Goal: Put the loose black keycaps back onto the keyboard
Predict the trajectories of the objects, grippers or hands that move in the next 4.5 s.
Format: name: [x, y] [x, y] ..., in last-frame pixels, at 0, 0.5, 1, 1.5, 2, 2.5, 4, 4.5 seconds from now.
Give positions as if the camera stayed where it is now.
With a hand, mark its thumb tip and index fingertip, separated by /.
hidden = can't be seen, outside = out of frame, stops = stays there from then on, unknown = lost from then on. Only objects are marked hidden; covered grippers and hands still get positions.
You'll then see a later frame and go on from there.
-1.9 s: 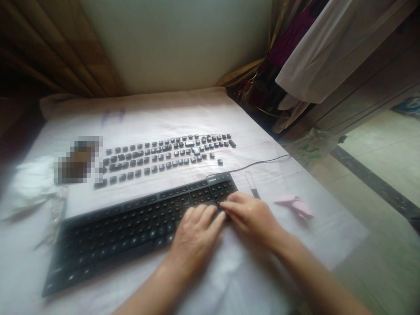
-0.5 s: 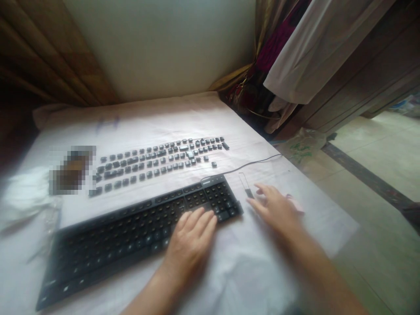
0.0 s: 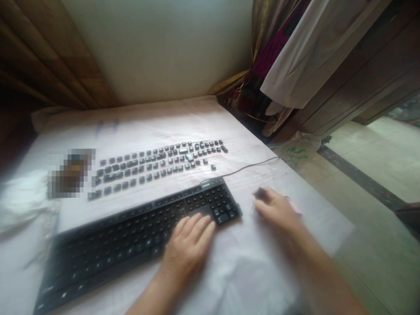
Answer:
wire keycap puller: [260, 194] [256, 209] [253, 207] [265, 206] [245, 227] [239, 221] [244, 187] [244, 187]
small black keycap: hidden hidden hidden hidden hidden [214, 226] [216, 221] [223, 208]
left hand: [205, 237]/[214, 225] [206, 236]/[214, 225] [209, 236]/[218, 224] [208, 236]/[218, 224] [215, 232]/[212, 217] [214, 228]/[210, 225] [211, 228]/[215, 218] [209, 230]/[213, 223]
right hand: [254, 199]/[252, 197] [237, 205]/[236, 206] [233, 209]/[229, 211] [241, 207]/[235, 208] [225, 229]/[221, 229] [229, 223]/[224, 226] [221, 221]/[214, 217] [227, 209]/[222, 208]

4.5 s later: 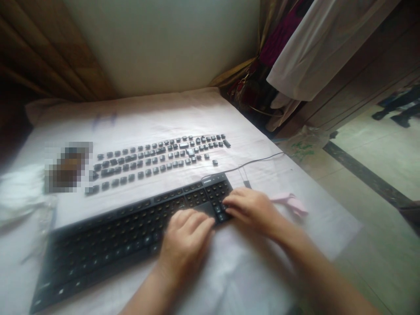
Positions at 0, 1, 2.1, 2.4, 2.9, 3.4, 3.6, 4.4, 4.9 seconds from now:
small black keycap: [215, 163] [215, 163] [215, 163] [215, 163] [215, 163] [215, 163] [215, 161] [230, 165] [237, 201]
left hand: [210, 228]/[214, 221] [220, 229]/[223, 211] [217, 226]/[224, 211] [216, 224]/[224, 211] [216, 224]/[224, 211] [210, 230]/[218, 219] stops
right hand: [228, 206]/[224, 205] [225, 207]/[220, 207] [226, 208]/[222, 207] [225, 206]/[222, 207] [227, 198]/[223, 200] [222, 165]/[218, 162] [218, 167]/[214, 161] [229, 169]/[225, 166] [237, 204]/[233, 201]

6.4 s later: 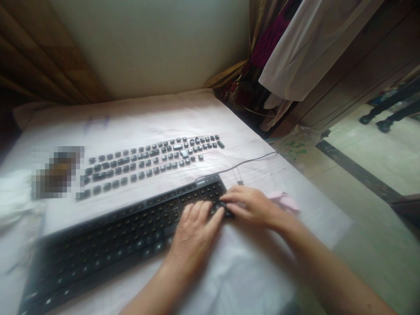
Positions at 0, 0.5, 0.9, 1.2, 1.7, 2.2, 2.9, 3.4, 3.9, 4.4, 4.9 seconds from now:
left hand: [214, 226]/[222, 210] [214, 227]/[220, 212] [213, 228]/[221, 212] [213, 228]/[220, 212] [215, 227]/[221, 210] [214, 227]/[222, 210] [215, 226]/[222, 209] [214, 227]/[221, 210] [203, 241]/[211, 225] [199, 239]/[208, 223] [200, 238]/[208, 223]
right hand: [228, 204]/[220, 202] [227, 207]/[219, 204] [225, 206]/[221, 206] [226, 206]/[222, 205] [225, 203]/[221, 208] [227, 203]/[220, 206] [225, 201]/[220, 203] [240, 212]/[237, 204] [238, 212]/[234, 209] [233, 208]/[229, 200] [233, 210]/[228, 202]

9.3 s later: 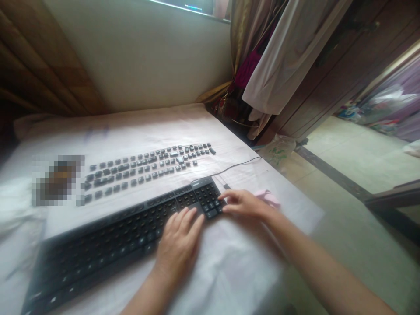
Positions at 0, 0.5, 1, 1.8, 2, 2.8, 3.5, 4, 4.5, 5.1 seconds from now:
black keyboard: [131, 239] [131, 239] [131, 239] [131, 239] [131, 239] [151, 230] [161, 227] [165, 227] [163, 229] [169, 222]
left hand: [195, 232]/[202, 216] [194, 231]/[202, 216] [192, 232]/[201, 218] [91, 260]/[91, 242] [51, 266]/[32, 248] [58, 269]/[57, 247] [82, 264]/[84, 242] [82, 262]/[85, 241] [82, 262]/[87, 240] [62, 267]/[69, 248]
right hand: [224, 210]/[218, 202] [224, 209]/[218, 202] [224, 209]/[217, 200] [231, 191]/[228, 184] [233, 187]/[228, 181] [230, 184]/[227, 182] [218, 203]/[210, 201] [207, 213]/[193, 212] [198, 222]/[184, 221] [205, 196]/[191, 197]

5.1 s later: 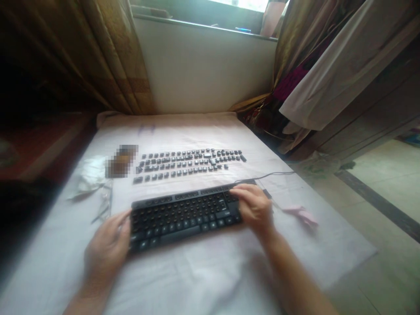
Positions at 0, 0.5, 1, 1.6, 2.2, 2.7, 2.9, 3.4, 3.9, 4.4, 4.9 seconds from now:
wide black keycap: [138, 180] [138, 180] [139, 181] [129, 219] [135, 228] [136, 230] [136, 231] stops
left hand: [128, 223]/[132, 211] [123, 195]/[126, 190] [137, 183]/[136, 182] [126, 226]/[132, 216] [127, 235]/[134, 224] [126, 235]/[136, 225] [127, 234]/[137, 225] [127, 234]/[137, 225] [128, 234]/[137, 225] [127, 234]/[132, 232] [127, 237]/[132, 238]
right hand: [242, 195]/[228, 194] [242, 150]/[233, 150] [248, 150]/[242, 146] [169, 200]/[160, 196] [144, 228]/[143, 225] [145, 229]/[143, 228] [144, 229]/[142, 229] [142, 229]/[142, 230] [149, 228]/[138, 230] [143, 231]/[138, 231] [143, 233]/[140, 238]

